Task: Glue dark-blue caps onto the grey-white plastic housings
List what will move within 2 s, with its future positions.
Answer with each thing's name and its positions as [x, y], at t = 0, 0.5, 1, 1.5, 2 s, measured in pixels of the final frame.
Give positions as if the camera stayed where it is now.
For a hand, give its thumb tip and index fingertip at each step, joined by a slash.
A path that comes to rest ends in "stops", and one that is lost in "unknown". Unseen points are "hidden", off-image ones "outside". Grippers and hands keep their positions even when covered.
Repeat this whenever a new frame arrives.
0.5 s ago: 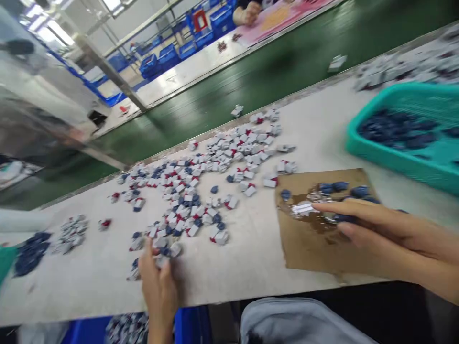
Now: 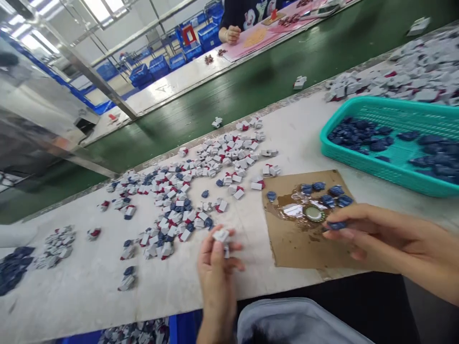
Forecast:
grey-white plastic housing: [222, 239] [247, 239] [258, 246] [267, 245] [292, 258]
dark-blue plastic cap: [336, 226] [324, 213] [322, 211] [315, 210] [317, 252]
left hand: [217, 238]/[219, 232] [249, 241]/[240, 219] [276, 250]/[255, 241] [282, 249]/[264, 237] [313, 271]/[289, 248]
right hand: [337, 236]/[324, 225] [322, 212]/[316, 201] [322, 212]/[314, 210] [321, 215]/[307, 212] [319, 253]/[323, 252]

